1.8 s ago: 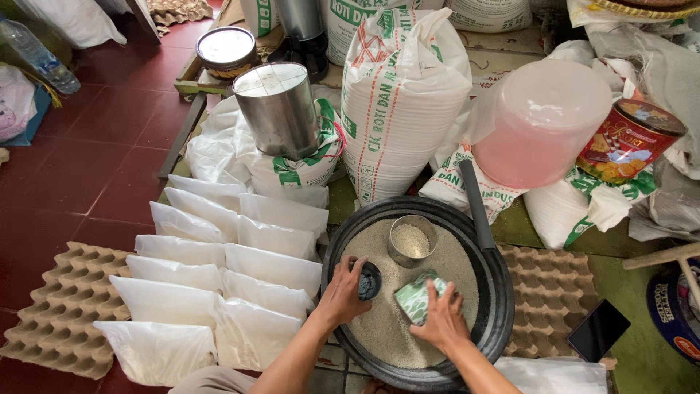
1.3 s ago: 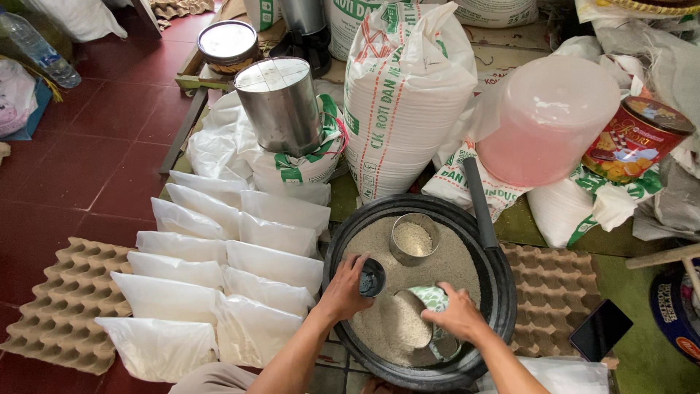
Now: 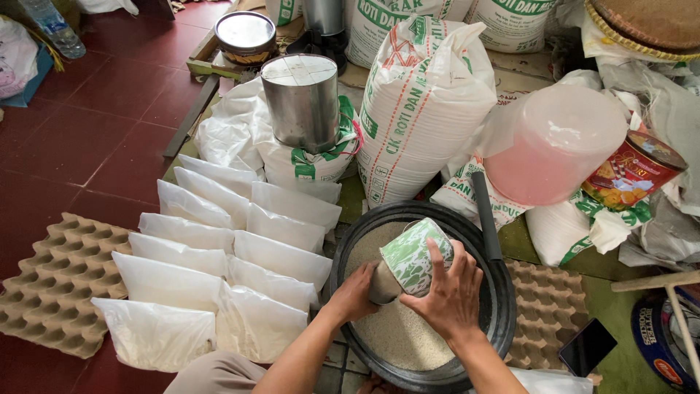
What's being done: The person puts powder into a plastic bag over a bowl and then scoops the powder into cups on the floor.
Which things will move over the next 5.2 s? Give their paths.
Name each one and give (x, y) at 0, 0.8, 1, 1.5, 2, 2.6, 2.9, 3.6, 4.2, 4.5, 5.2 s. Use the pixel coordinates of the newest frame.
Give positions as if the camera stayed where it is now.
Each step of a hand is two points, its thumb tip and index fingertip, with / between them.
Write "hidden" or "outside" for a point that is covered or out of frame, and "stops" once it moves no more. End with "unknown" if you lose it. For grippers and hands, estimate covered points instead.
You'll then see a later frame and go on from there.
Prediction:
green and white marbled mug: (416, 257) (462, 297) (451, 298) (423, 313) (418, 263) (453, 288) (438, 309) stops
dark grey leveling pipe: (486, 216) (486, 216) (486, 216) (486, 216) (486, 216) (486, 216) (486, 216) (486, 216) (486, 216) (484, 210) (445, 237)
left hand: (377, 308)/(381, 263) (387, 315)/(387, 266) (384, 310)/(390, 263) (381, 304)/(382, 262) (383, 310)/(382, 254) (378, 311)/(383, 257) (361, 289)/(368, 255) (346, 274)/(357, 251) (339, 279)/(355, 256) (342, 285)/(361, 255) (348, 284)/(361, 258)
right hand: (401, 300)/(430, 242) (451, 296)/(482, 274) (430, 310)/(462, 281) (425, 312)/(441, 287) (401, 306)/(429, 248) (448, 285)/(475, 266) (450, 308)/(462, 294) (488, 291)/(492, 282) (542, 282)/(545, 275) (475, 249)/(496, 237) (466, 279)/(464, 274)

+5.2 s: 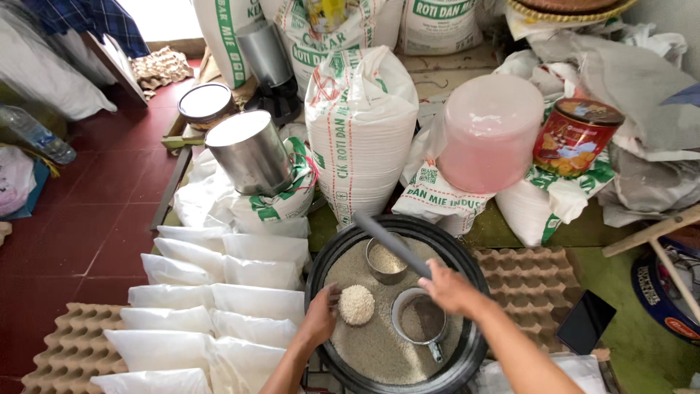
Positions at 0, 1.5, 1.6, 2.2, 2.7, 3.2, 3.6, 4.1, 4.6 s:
small dark measuring cup: (355, 305) (355, 306) (353, 308) (358, 305) (357, 306) (357, 302) (358, 304) (394, 264) (421, 248)
dark grey leveling pipe: (395, 246) (347, 315) (355, 298) (441, 216) (436, 211) stops
left hand: (329, 312)/(337, 284) (324, 320)/(337, 308) (328, 318)/(332, 296) (332, 309)/(339, 284) (334, 307)/(345, 287) (333, 308)/(342, 291) (331, 307)/(339, 290) (339, 321)/(348, 304) (382, 314)/(347, 293)
right hand: (423, 282)/(423, 278) (374, 357)/(384, 346) (382, 341)/(387, 334) (442, 247)/(459, 254) (431, 242)/(454, 244) (349, 329)/(373, 277) (347, 322)/(370, 286) (373, 288)/(404, 246) (409, 271)/(433, 229)

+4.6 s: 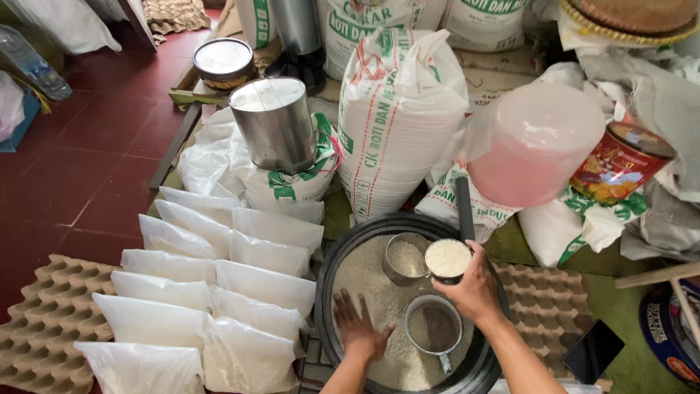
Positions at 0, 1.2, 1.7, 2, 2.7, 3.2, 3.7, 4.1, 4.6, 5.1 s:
green and white marbled mug: (433, 325) (433, 325) (433, 325) (433, 325) (428, 326) (429, 329) (432, 317) (412, 328) (436, 292) (450, 233)
small dark measuring cup: (447, 260) (427, 255) (436, 250) (394, 296) (365, 298) stops
left hand: (395, 322)/(359, 293) (368, 314)/(371, 305) (367, 313)/(370, 307) (370, 301)/(366, 273) (369, 317)/(367, 274) (364, 328)/(355, 270) (365, 321)/(353, 281) stops
right hand: (433, 283)/(466, 243) (448, 256)/(412, 233) (450, 266)/(437, 220) (387, 321)/(399, 273) (428, 320)/(458, 302) (439, 331)/(447, 305) (430, 309)/(474, 292) (406, 340)/(430, 301) (443, 288)/(470, 270) (425, 262)/(467, 217)

